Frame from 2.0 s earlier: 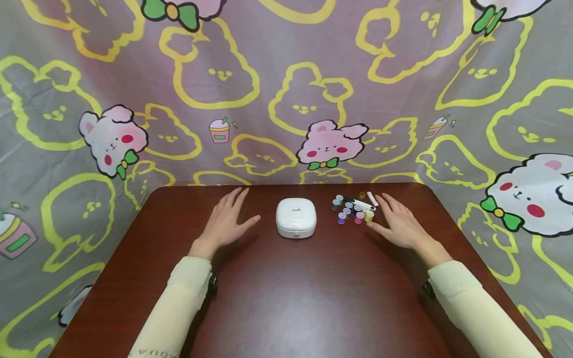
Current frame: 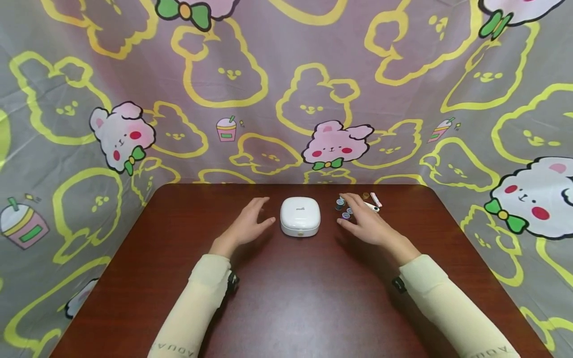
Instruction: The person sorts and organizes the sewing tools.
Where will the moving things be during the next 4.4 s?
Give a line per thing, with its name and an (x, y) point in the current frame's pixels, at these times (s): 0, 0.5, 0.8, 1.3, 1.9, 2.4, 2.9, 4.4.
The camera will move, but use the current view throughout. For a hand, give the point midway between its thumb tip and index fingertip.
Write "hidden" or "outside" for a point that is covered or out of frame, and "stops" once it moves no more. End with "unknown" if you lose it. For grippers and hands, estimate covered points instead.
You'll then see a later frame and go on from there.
left hand: (272, 208) (276, 210) (278, 211) (281, 214) (285, 217) (293, 216) stops
right hand: (338, 208) (327, 210) (321, 209) (311, 210) (303, 215) (299, 219) stops

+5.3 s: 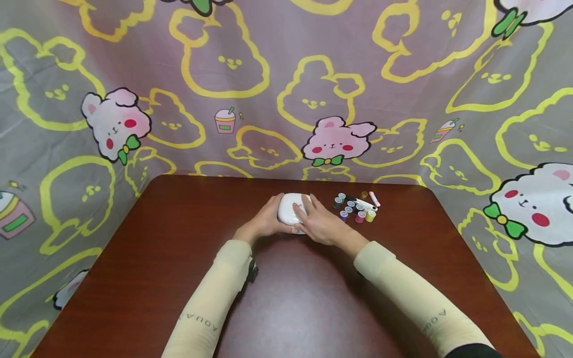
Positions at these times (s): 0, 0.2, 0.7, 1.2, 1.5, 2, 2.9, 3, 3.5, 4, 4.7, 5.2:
right hand: (294, 215) (295, 216) (294, 213) (295, 214) (296, 214) (296, 213) (296, 212) (297, 211) (299, 210) (302, 209) (304, 214) (306, 205)

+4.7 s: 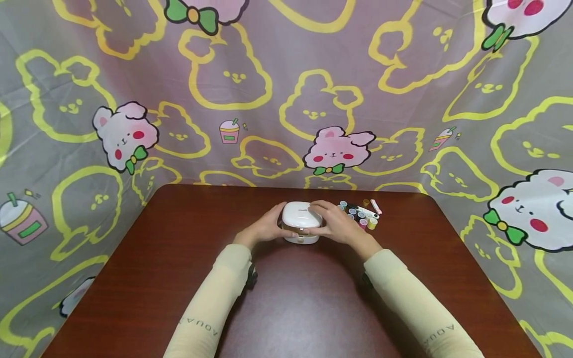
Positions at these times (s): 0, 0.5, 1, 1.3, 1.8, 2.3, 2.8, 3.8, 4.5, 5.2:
right hand: (306, 221) (308, 213) (307, 209) (308, 205) (310, 197) (312, 190) (317, 186) (321, 190) (321, 189) (315, 203)

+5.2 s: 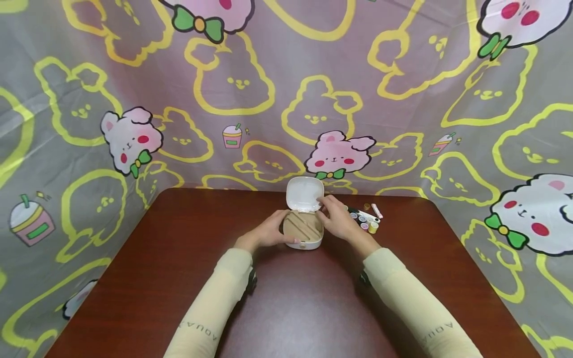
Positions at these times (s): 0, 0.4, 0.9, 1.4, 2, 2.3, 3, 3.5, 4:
right hand: (316, 207) (308, 222) (306, 231) (306, 232) (307, 233) (307, 232) (304, 229) stops

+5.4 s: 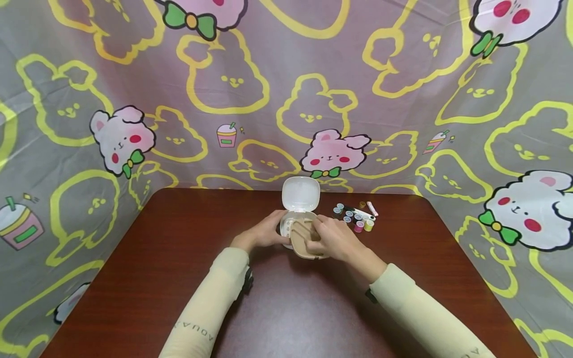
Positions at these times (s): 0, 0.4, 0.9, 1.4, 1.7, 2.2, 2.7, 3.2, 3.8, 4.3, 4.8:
tan insert tray: (310, 240) (310, 247) (309, 254) (308, 265) (309, 271) (309, 277) (309, 283) stops
right hand: (313, 239) (313, 246) (312, 255) (311, 265) (310, 272) (309, 278) (306, 282) (307, 282) (312, 271) (327, 257) (344, 241)

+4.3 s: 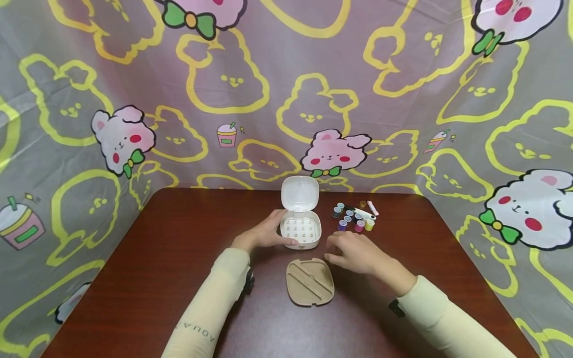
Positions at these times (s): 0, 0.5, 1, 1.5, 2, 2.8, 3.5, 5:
right hand: (327, 256) (345, 240) (357, 232) (369, 228) (376, 225) (377, 220) (372, 224) (370, 228)

